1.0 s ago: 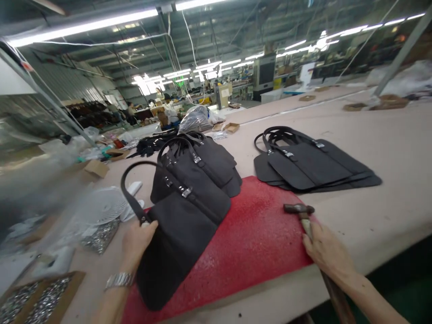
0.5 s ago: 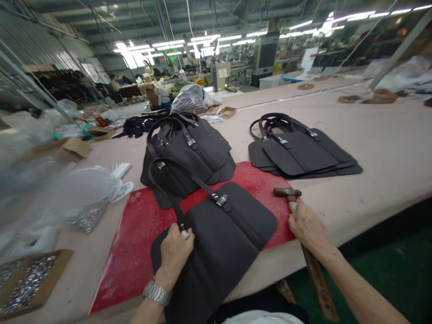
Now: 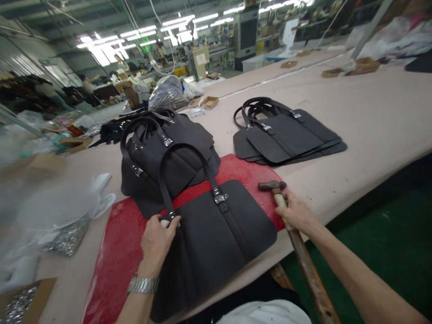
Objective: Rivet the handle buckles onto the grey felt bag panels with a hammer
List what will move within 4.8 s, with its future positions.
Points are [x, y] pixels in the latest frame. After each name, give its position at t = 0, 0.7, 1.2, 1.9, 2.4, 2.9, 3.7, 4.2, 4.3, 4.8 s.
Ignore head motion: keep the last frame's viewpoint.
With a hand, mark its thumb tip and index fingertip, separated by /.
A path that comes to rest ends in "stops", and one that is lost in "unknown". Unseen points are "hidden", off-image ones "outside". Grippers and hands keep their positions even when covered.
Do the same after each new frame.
ball-peen hammer with wooden handle: [294, 236] [295, 220] [282, 238] hidden hidden [315, 206] [260, 211] [259, 239] [249, 249] [167, 261]
small white rivet setting tool: [165, 223] [211, 194] [213, 196] [220, 197] [220, 197] [221, 197] [186, 168] [155, 227] [155, 228] [164, 230]
grey felt bag panel with handle: [213, 241] [204, 235] [204, 235] [204, 235] [204, 235] [204, 235] [213, 244] [217, 237] stops
left hand: [179, 217]/[165, 218] [213, 193]/[212, 192] [222, 197]/[216, 197] [225, 202]/[223, 196] [225, 202]/[223, 196] [227, 200]/[222, 194] [203, 184]/[197, 168] [156, 227]/[158, 223] [157, 226]/[159, 222] [171, 232]/[168, 226]
right hand: [280, 209]/[283, 202] [272, 207]/[274, 207] [274, 212]/[273, 218] [240, 184]/[253, 187] [245, 174]/[257, 182] [269, 189]/[273, 199] [240, 212]/[236, 204] [264, 211]/[272, 214] [262, 214]/[266, 215] [223, 207]/[232, 213]

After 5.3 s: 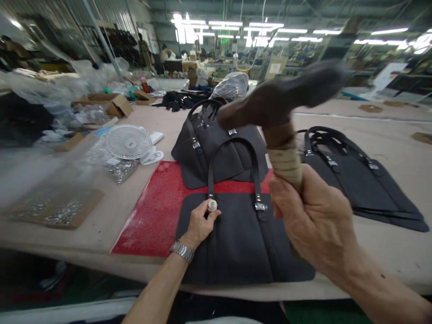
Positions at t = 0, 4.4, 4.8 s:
ball-peen hammer with wooden handle: [289, 176] hidden [328, 282]
small white rivet setting tool: [212, 206] [197, 176] [201, 203]
grey felt bag panel with handle: [219, 148] [219, 204] [225, 236]
left hand: [218, 212]/[216, 205] [205, 178]/[197, 178] [206, 204]/[198, 202]

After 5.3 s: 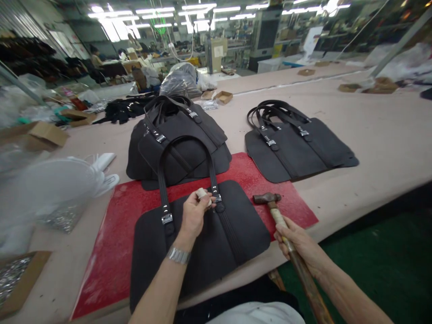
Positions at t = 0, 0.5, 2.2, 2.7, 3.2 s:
ball-peen hammer with wooden handle: [292, 248] [290, 245] [295, 219] [295, 219] [286, 230]
small white rivet setting tool: [203, 193] [210, 193] [217, 199] [185, 211] [150, 224]
left hand: [206, 196]/[204, 193] [216, 193]/[213, 192] [225, 199]/[222, 193] unknown
right hand: [275, 223]/[274, 218] [278, 221]/[274, 218] [230, 217]/[230, 196] unknown

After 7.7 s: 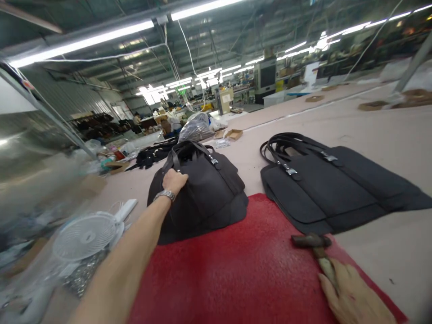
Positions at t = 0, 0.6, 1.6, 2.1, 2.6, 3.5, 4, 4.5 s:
ball-peen hammer with wooden handle: [334, 283] outside outside [339, 312] [353, 300] outside outside outside
small white rivet setting tool: hidden [168, 289] [228, 262] [240, 266] [240, 270] [244, 274] [197, 284] [159, 305]
grey felt bag panel with handle: [201, 189] outside outside outside outside outside outside outside
left hand: [187, 176]/[179, 176] [183, 284]/[171, 289] [236, 264]/[231, 257] [250, 277]/[246, 265] [249, 280]/[246, 269] [253, 273]/[249, 263] outside/[215, 280] [163, 305]/[167, 293]
right hand: [330, 280]/[320, 267] [325, 289]/[328, 283] outside [317, 313]/outside [315, 315]/[329, 319] [260, 302]/[257, 266] unknown

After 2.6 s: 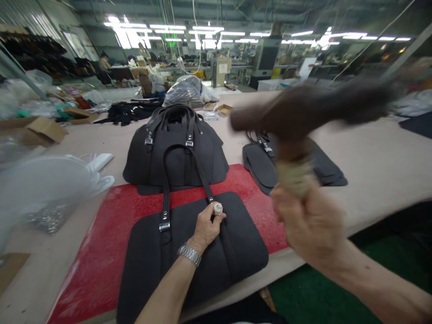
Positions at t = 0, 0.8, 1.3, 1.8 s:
ball-peen hammer with wooden handle: [300, 184] [289, 234] [289, 234] [280, 249]
small white rivet setting tool: [217, 209] [220, 211] [200, 188] [147, 229]
grey felt bag panel with handle: [192, 254] [192, 254] [197, 253] [204, 252]
left hand: [223, 215]/[222, 209] [227, 210]/[225, 204] [214, 207]/[214, 186] [152, 227]/[153, 223]
right hand: [276, 200]/[280, 207] [228, 229]/[230, 208] unknown

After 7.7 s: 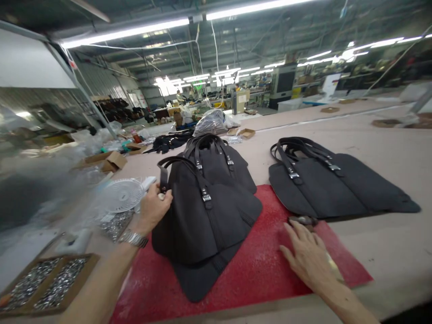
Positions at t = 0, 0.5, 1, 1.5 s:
small white rivet setting tool: [161, 196] [175, 210] [188, 223] [201, 235]
grey felt bag panel with handle: [203, 221] [215, 240] [229, 263] [244, 288]
grey felt bag panel with handle: [209, 265] [202, 211] [200, 199] [205, 198]
right hand: [287, 245]/[286, 227] [200, 233]/[206, 212] [201, 209]/[202, 208] [266, 231]/[262, 222]

